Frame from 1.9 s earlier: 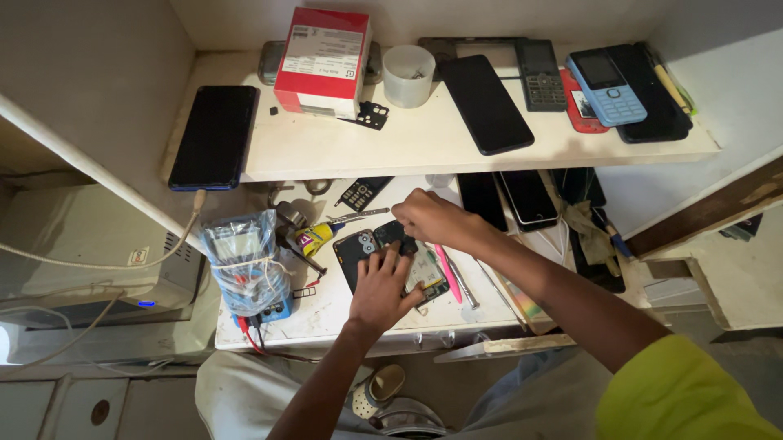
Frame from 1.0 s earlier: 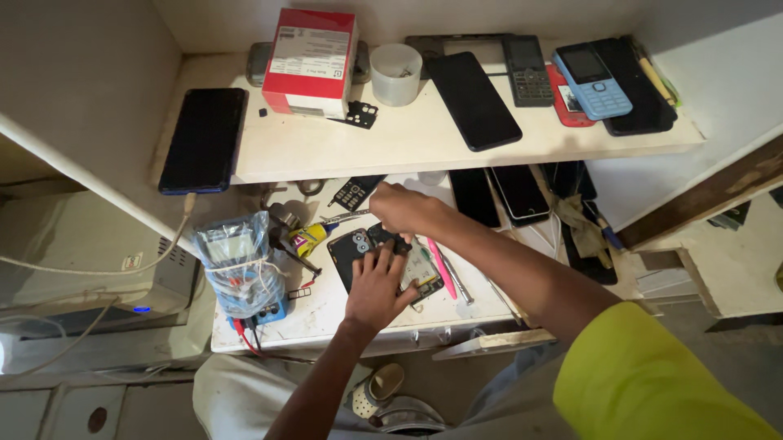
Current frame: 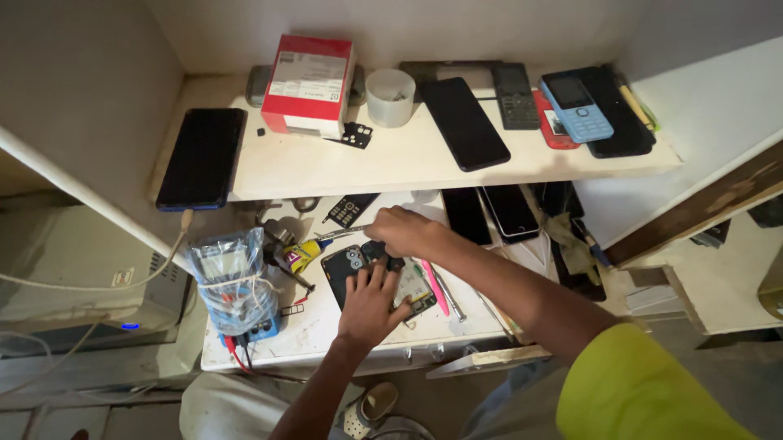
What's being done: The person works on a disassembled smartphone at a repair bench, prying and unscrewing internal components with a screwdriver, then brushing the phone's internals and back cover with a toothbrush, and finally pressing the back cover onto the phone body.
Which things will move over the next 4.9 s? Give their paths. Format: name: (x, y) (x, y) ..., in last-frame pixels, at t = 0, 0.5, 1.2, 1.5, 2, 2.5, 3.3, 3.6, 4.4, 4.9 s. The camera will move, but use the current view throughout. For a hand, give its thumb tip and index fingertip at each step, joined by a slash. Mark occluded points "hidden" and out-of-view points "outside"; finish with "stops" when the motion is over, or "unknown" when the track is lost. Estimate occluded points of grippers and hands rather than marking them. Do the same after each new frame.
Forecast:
green metal tweezers: hidden hidden hidden (411, 252) (444, 292) (443, 297) (425, 299) (428, 295) stops
right hand: (392, 244)/(378, 238) (380, 239)/(377, 238) (390, 243)/(386, 240) (413, 249)/(421, 247) (447, 300)/(447, 294) (445, 306)/(445, 299) (438, 299)/(446, 304) (432, 296)/(440, 295) (435, 295)/(440, 288) (433, 295)/(436, 287)

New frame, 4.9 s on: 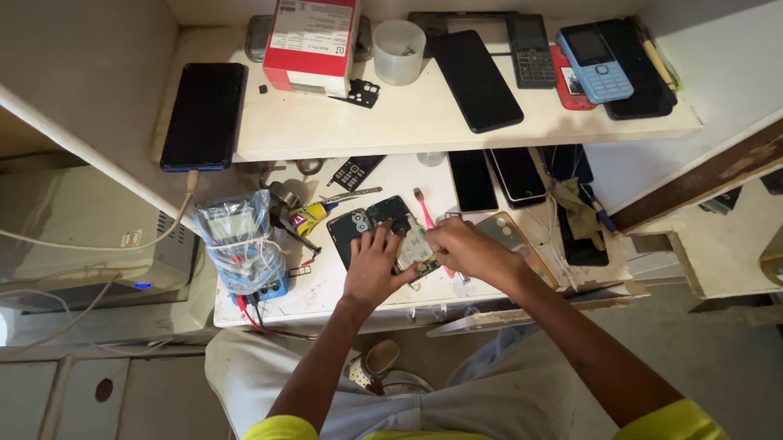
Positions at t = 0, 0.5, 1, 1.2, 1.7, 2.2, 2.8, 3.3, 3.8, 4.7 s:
green metal tweezers: (433, 257) (430, 256) hidden hidden hidden hidden hidden (468, 227) (454, 216) (447, 226)
phone back cover: (349, 240) (349, 240) (349, 240) (349, 240) (349, 240) (349, 240) (349, 240) (349, 240) (364, 252) (351, 248)
left hand: (418, 268)/(400, 230) (417, 268)/(400, 229) (416, 269)/(401, 230) (416, 268)/(399, 232) (413, 269)/(397, 231) (412, 271)/(399, 232) (416, 266)/(399, 228) (395, 250)/(385, 228) (357, 265)/(342, 272) (340, 259)/(333, 249)
right hand: (437, 258)/(440, 250) (436, 249)/(442, 251) (433, 255)/(425, 252) (432, 258)/(435, 256) (420, 268)/(431, 263) (428, 260)/(430, 263) (434, 260)/(428, 256) (471, 229)/(474, 231) (458, 226)/(460, 222) (413, 262)/(420, 253)

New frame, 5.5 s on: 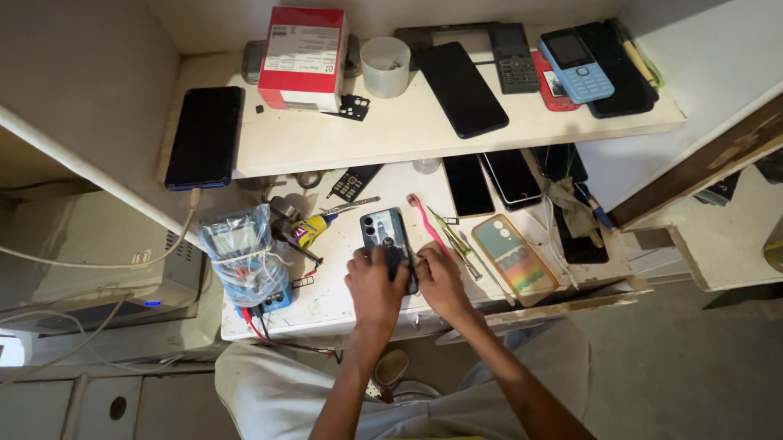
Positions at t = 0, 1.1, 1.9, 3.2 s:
left hand: (404, 266)/(382, 249) (389, 241)/(377, 253) (413, 256)/(373, 247) (383, 245)/(380, 256)
right hand: (421, 262)/(419, 260) (412, 264)/(411, 255) (426, 255)/(424, 252) (388, 298)/(404, 256)

